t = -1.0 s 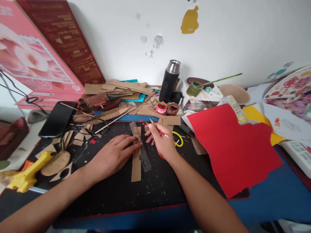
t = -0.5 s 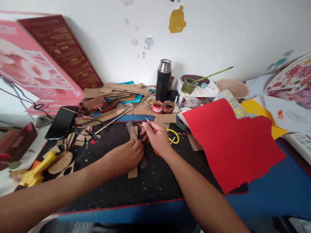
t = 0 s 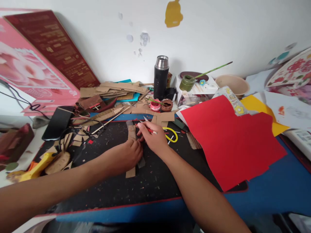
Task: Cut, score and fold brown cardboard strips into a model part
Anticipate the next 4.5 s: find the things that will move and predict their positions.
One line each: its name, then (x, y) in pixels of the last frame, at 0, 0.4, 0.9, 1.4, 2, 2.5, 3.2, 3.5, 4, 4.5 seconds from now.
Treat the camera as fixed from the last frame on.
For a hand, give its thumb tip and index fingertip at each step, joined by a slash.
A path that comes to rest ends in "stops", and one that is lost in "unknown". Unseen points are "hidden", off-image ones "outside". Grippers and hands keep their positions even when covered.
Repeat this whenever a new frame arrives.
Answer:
left hand: (136, 155)/(141, 149) (135, 152)/(140, 148) (128, 155)/(140, 149) (125, 155)/(137, 147) (131, 153)/(138, 146) stops

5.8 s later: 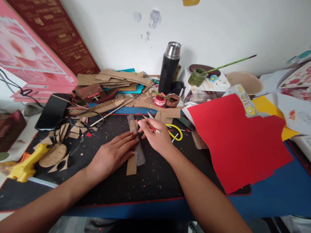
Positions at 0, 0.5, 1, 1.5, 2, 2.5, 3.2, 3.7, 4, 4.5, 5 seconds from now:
clear plastic ruler: (136, 140) (136, 140) (136, 140) (136, 140) (136, 140) (136, 140) (130, 143) (125, 132) (133, 114) (139, 107) hidden
red pencil: (151, 127) (152, 127) (150, 127) (149, 127) (148, 129) (151, 132) (157, 128) (157, 125) stops
left hand: (134, 151)/(140, 141) (134, 151)/(141, 140) (134, 150)/(139, 141) (134, 151)/(139, 141) (134, 150)/(139, 141) (134, 150)/(139, 141) (127, 145)/(134, 141) (119, 131)/(127, 129) (125, 112)/(132, 108) (135, 106)/(140, 102) (139, 129)/(130, 124)
right hand: (139, 121)/(139, 128) (141, 118)/(138, 128) (139, 122)/(138, 127) (139, 122)/(137, 128) (138, 123)/(138, 130) (139, 123)/(141, 135) (145, 116)/(143, 127) (147, 115)/(145, 125) (145, 116)/(144, 126) (149, 113)/(146, 122) (146, 115)/(145, 124)

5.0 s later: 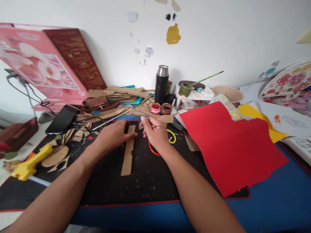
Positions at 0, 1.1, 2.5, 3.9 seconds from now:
brown cardboard strip: (129, 150) (122, 126) (124, 116) (107, 109)
red pencil: (152, 126) (142, 130) (142, 132) (137, 134)
left hand: (136, 134)/(129, 130) (112, 108)/(108, 108) (133, 116)/(133, 122) (119, 109)/(118, 117)
right hand: (142, 117)/(141, 127) (133, 127)/(136, 135) (133, 128)/(135, 134) (132, 131)/(132, 129)

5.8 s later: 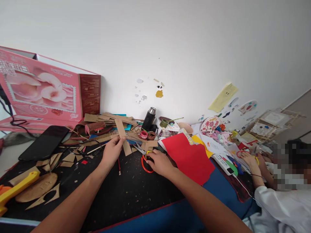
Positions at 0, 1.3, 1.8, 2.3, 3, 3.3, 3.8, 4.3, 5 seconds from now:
brown cardboard strip: hidden (126, 139) (112, 131) (104, 130) (107, 128) (106, 128) (105, 127) (104, 127) (108, 127)
scissors with yellow and orange handles: (145, 159) (138, 159) (133, 154) (133, 149) (135, 155) (134, 157) (135, 159) (136, 155) (138, 159)
right hand: (147, 161)/(146, 157) (136, 154)/(135, 157) (132, 148)/(123, 153) (138, 139)/(122, 149) (139, 151)/(119, 156) (137, 153)/(119, 158) (130, 156)/(121, 160) (141, 153)/(119, 157) (129, 155)/(122, 161)

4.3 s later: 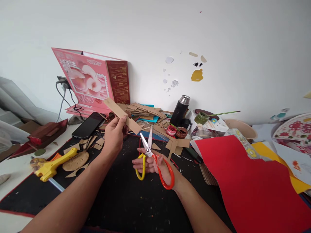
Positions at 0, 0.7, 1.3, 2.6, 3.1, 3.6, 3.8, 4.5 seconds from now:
brown cardboard strip: (123, 116) (125, 116) (129, 117) stops
left hand: (128, 115)/(124, 124) (132, 118)/(130, 127) (136, 120)/(133, 129) stops
right hand: (158, 156)/(136, 152) (145, 154)/(139, 158) (142, 157)/(139, 161) (140, 157)/(145, 165) (139, 156)/(145, 165) (137, 159)/(143, 164) (137, 159)/(143, 164) (138, 158)/(144, 167)

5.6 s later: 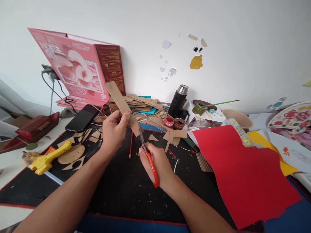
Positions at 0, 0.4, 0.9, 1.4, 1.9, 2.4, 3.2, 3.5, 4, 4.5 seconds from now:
right hand: (139, 149)/(142, 159) (137, 150)/(141, 158) (131, 157)/(136, 150) (134, 152)/(138, 155) (136, 150)/(141, 158) (137, 150)/(145, 159) (130, 157)/(135, 153) (132, 153)/(138, 156) (136, 150)/(143, 159) (139, 151)/(145, 160)

